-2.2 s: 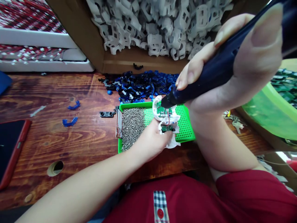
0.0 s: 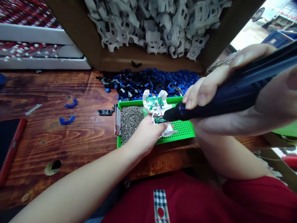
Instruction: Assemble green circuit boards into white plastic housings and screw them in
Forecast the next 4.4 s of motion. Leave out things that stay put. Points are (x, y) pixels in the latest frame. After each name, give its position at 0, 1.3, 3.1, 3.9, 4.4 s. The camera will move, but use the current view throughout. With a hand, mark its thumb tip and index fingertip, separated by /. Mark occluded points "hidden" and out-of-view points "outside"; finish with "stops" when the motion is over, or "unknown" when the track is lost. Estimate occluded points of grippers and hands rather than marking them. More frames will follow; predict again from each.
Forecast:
dark blue electric screwdriver: (237, 93) hidden (242, 105) (251, 109) (251, 110)
white housing with wired circuit boards: (157, 111) (158, 112) (161, 114) stops
left hand: (173, 125)/(171, 113) (171, 126)/(170, 114) (173, 128)/(173, 118) (175, 127)/(176, 121) (175, 126)/(175, 118)

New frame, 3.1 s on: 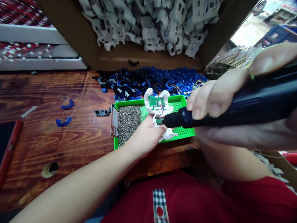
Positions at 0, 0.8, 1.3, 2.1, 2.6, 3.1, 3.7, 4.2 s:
dark blue electric screwdriver: (241, 104) (250, 108) (250, 110) (250, 121) (258, 129) outside outside hidden
white housing with wired circuit boards: (158, 113) (161, 113) (160, 112) (158, 112) (159, 112) (175, 128) (197, 156) (191, 180)
left hand: (171, 128)/(171, 118) (173, 127)/(173, 120) (173, 126)/(172, 117) (173, 124)/(170, 108) (172, 124)/(167, 107) (186, 147)/(185, 129) (210, 189)/(204, 147) (198, 199)/(196, 157)

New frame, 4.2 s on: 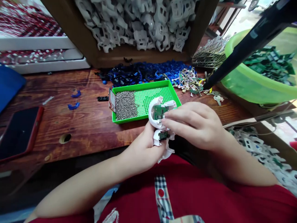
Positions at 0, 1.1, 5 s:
white housing with wired circuit boards: (162, 126) (159, 136) hidden
left hand: (169, 141)/(169, 115) (162, 153)/(166, 139) outside/(136, 3)
right hand: (173, 129)/(165, 124) (169, 141)/(161, 140) unknown

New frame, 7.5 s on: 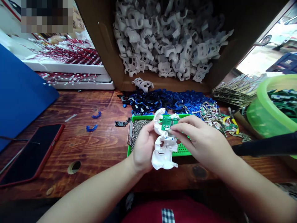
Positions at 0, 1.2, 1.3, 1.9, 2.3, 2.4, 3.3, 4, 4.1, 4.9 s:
white plastic housing: (165, 139) (164, 142) (164, 142) (165, 140) (157, 136) (157, 137) (163, 132) (163, 126) stops
large green circuit board: (168, 124) (165, 127) (164, 126) (165, 130) (156, 121) (157, 122) (160, 120) (158, 116) stops
small round blue button: hidden hidden hidden hidden hidden hidden (179, 117) (167, 134) stops
left hand: (158, 119)/(171, 115) (173, 129)/(173, 123) (173, 130)/(173, 124) (174, 132)/(167, 121) (162, 125)/(164, 124) (164, 126)/(164, 126) (163, 131)/(163, 114) (172, 140)/(161, 112) (171, 139)/(160, 112) (174, 138)/(161, 112)
right hand: (175, 133)/(173, 130) (174, 135)/(171, 133) (176, 135)/(171, 132) (174, 128)/(176, 126) (194, 108)/(192, 106) (196, 108)/(194, 106) (181, 123)/(182, 119) (168, 138)/(172, 135) (168, 137)/(173, 135) (169, 134)/(170, 133)

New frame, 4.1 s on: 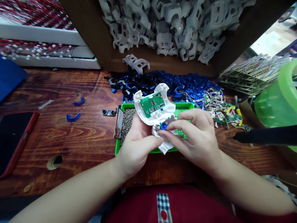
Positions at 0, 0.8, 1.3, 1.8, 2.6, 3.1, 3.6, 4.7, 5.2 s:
white plastic housing: (158, 118) (156, 115) (156, 116) (156, 123) (160, 123) (163, 123) (163, 130) stops
large green circuit board: (153, 105) (151, 104) (149, 104) (153, 110) (157, 112) (159, 114) stops
small round blue button: (163, 126) (162, 125) (159, 122) (155, 128) (156, 128) (157, 129) (158, 132) stops
small green circuit board with wire: hidden hidden hidden (206, 98) (200, 96) (203, 89) (168, 119) (176, 107) (179, 100)
left hand: (168, 138)/(155, 100) (172, 135)/(156, 100) (160, 126)/(156, 98) (166, 130)/(160, 111) unknown
right hand: (164, 133)/(170, 130) (165, 129)/(166, 127) (178, 123)/(173, 117) (209, 103)/(205, 104) (202, 102)/(204, 102) (204, 98)/(207, 96) (177, 125)/(174, 120) (182, 114)/(181, 108) (187, 112)/(184, 100)

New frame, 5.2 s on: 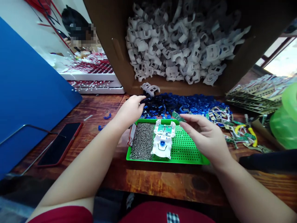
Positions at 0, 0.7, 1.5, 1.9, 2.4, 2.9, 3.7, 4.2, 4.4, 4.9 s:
small green circuit board with wire: (177, 116) (172, 122) (170, 126) (170, 125) stops
left hand: (145, 104)/(146, 98) (174, 130)/(170, 128) (172, 132)/(170, 131) (171, 131)/(170, 128) (169, 132)/(169, 127) (169, 130)/(167, 127) (171, 131)/(167, 127) (171, 129)/(167, 125) (171, 129)/(167, 126) (170, 129)/(163, 127)
right hand: (183, 126)/(181, 117) (180, 131)/(177, 123) (178, 133)/(173, 126) (178, 132)/(173, 125) (179, 134)/(171, 123) (177, 134)/(171, 123) stops

